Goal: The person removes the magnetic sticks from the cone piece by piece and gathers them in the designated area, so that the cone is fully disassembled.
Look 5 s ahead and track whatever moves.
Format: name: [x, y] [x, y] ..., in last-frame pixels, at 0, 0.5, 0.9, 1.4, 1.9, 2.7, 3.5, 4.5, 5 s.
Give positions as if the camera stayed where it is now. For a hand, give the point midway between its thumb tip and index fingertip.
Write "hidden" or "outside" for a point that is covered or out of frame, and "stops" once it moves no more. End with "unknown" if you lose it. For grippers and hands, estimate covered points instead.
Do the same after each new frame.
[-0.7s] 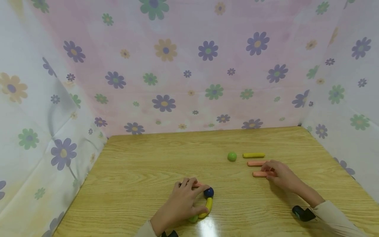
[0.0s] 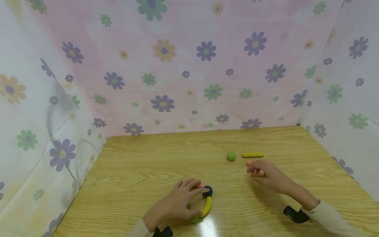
curved yellow magnetic stick: [208, 207] [208, 207] [214, 200] [216, 195] [216, 193] [216, 192] [222, 190] [237, 200] [236, 205]
curved yellow magnetic stick: hidden hidden [197, 219] [205, 220] [212, 221] [214, 221] [215, 218] [214, 216] [212, 215]
green magnetic ball: [194, 219] [197, 220] [209, 216] [219, 212] [223, 208] [224, 206] [227, 206] [227, 207] [223, 209]
dark blue magnetic ball: [207, 191] [206, 190] [205, 187] [203, 186] [203, 188] [202, 188] [193, 184] [190, 180] [188, 178]
dark blue magnetic ball: hidden hidden hidden [192, 212] [197, 215] [198, 217] [199, 211] [199, 208] hidden
curved pink magnetic stick: [198, 185] [198, 186] [193, 188] [193, 196] [193, 203] [193, 204] [191, 201] [186, 194] [184, 191]
left hand: [210, 200] [208, 203] [210, 202] [207, 192] [206, 190] [207, 191] [200, 186] [202, 194] [221, 212]
right hand: [254, 176] [236, 184] [225, 190] [217, 194] [215, 192] [214, 191] [221, 191] [240, 198] [240, 207]

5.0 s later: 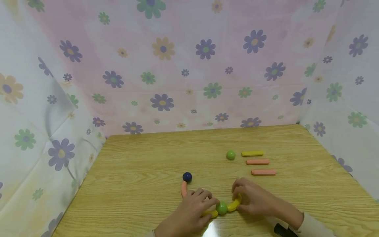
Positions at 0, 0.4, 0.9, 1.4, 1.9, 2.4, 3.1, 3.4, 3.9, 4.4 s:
curved yellow magnetic stick: [236, 204] [232, 207] [229, 206] [229, 205] [232, 202] [241, 196] [262, 180] [269, 173] [276, 165] [279, 157]
green magnetic ball: [222, 208] [218, 209] [216, 207] stops
right hand: [239, 206] [235, 210] [232, 208] [230, 209] [232, 205] [241, 199] [263, 181] [269, 175] [276, 166] [278, 157]

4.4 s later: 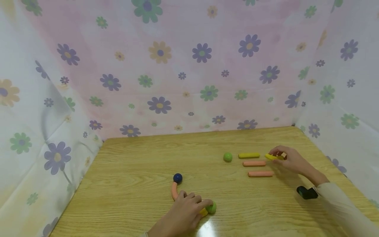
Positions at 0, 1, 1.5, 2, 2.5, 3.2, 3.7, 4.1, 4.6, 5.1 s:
green magnetic ball: [211, 207] [211, 207] [211, 207] [210, 207] [210, 204] [211, 203] [211, 202] [211, 201] [212, 198] [212, 197]
left hand: [212, 211] [212, 211] [199, 212] [197, 214] [199, 215] [200, 214] [200, 213] [200, 213] [201, 211] [202, 210]
right hand: [275, 159] [277, 155] [271, 155] [251, 169] [230, 190] [214, 205] [212, 204] stops

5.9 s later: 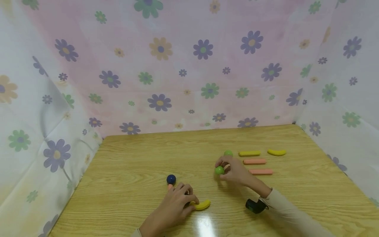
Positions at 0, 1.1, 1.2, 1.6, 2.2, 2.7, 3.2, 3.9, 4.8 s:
curved yellow magnetic stick: [201, 206] [201, 206] [201, 206] [199, 206] [200, 206] [202, 202] [203, 200] [205, 201] [238, 181]
green magnetic ball: [220, 171] [212, 157] [212, 157] [209, 158] stops
dark blue magnetic ball: [171, 179] [171, 179] [171, 179] [170, 179] [171, 179] [168, 183] [166, 188] stops
curved pink magnetic stick: [170, 188] [170, 188] [170, 188] [169, 187] hidden hidden [180, 203] [179, 204] hidden
left hand: [201, 208] [201, 208] [201, 208] [198, 206] stops
right hand: [221, 173] [215, 157] [215, 157] [215, 157] [213, 159] [209, 182] [206, 201] [206, 203] [240, 184]

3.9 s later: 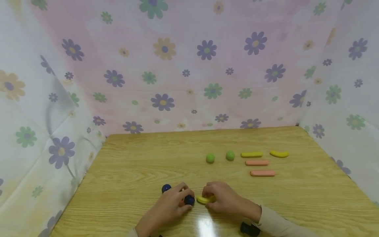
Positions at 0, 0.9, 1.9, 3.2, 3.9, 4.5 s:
curved yellow magnetic stick: [206, 200] [240, 182] [277, 164] [280, 163] [283, 164] [283, 164]
curved pink magnetic stick: [181, 203] hidden hidden hidden [172, 200] [179, 202]
left hand: [198, 204] [197, 204] [197, 204] [195, 202] [178, 201] [185, 204]
right hand: [208, 203] [242, 184] [279, 166] [280, 161] [247, 171] [221, 187]

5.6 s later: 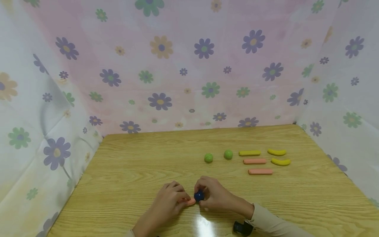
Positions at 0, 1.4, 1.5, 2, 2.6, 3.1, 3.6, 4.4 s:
dark blue magnetic ball: hidden hidden hidden hidden hidden [174, 195] [176, 195] [184, 195]
dark blue magnetic ball: [199, 196] [231, 171] [231, 170] [234, 165] stops
curved pink magnetic stick: [188, 203] [189, 203] [189, 203] [189, 202] [190, 201] [187, 200] [190, 199] [199, 199]
left hand: [194, 204] [196, 204] [196, 204] [196, 203] [192, 202] [182, 200] [183, 201] [193, 200]
right hand: [201, 199] [233, 172] [233, 171] [236, 166] [236, 166] [237, 165] [215, 183] [201, 201]

